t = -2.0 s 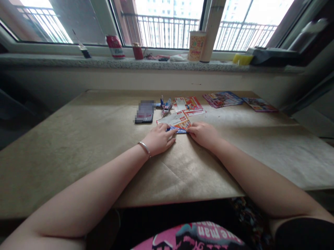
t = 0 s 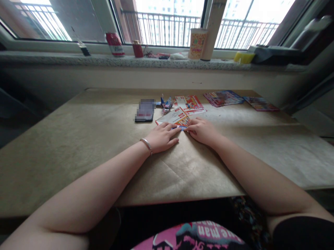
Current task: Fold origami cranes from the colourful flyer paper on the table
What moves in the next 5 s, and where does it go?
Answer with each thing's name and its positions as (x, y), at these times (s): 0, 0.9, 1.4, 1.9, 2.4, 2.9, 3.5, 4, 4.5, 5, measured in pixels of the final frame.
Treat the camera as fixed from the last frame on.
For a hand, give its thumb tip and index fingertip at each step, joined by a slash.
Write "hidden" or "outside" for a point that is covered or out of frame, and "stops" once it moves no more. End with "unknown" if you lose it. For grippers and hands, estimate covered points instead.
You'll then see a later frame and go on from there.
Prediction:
colourful partly folded flyer paper: (178, 119) (179, 120) (178, 119) (178, 118) (179, 119) (178, 120) (178, 122) (179, 120) (180, 124) (181, 125)
right hand: (189, 131)/(185, 131) (204, 128)/(200, 130) (190, 131)/(186, 132) (188, 132)/(183, 133) (188, 132)/(184, 133) (188, 132)/(183, 133) (187, 135)/(183, 136) (185, 135)/(178, 135) (197, 132)/(191, 136) (204, 131)/(200, 136)

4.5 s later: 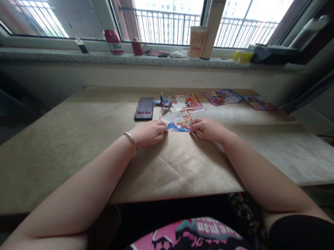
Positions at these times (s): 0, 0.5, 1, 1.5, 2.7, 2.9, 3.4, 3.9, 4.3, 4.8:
colourful partly folded flyer paper: (180, 122) (181, 123) (183, 124) (184, 131) (183, 125) (185, 124) (187, 127) (191, 126) (192, 124) (188, 125)
left hand: (163, 133)/(168, 134) (161, 132)/(164, 135) (168, 134)/(172, 127) (172, 138)/(176, 130) (173, 139)/(176, 130) (174, 141)/(177, 131) (174, 142)/(179, 129) (175, 141)/(181, 131) (176, 142)/(182, 131) (177, 143)/(184, 132)
right hand: (196, 130)/(190, 134) (203, 129)/(199, 135) (204, 124)/(199, 127) (197, 124)/(192, 124) (190, 135)/(189, 136) (191, 131)/(190, 132) (192, 126)/(194, 129) (196, 125)/(197, 128) (196, 121)/(198, 122) (185, 129)/(185, 129)

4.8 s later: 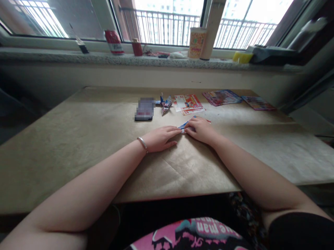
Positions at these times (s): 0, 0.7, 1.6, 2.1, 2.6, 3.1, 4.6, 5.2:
left hand: (177, 143)/(183, 133) (176, 140)/(179, 134) (177, 141)/(181, 134) (179, 141)/(181, 134) (179, 137)/(180, 134) (176, 136)/(176, 135) (177, 137)/(181, 134) (173, 135)/(174, 135)

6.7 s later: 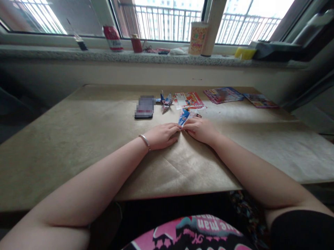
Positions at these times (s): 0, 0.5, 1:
right hand: (187, 129)/(181, 130) (191, 125)/(187, 128) (201, 121)/(197, 123)

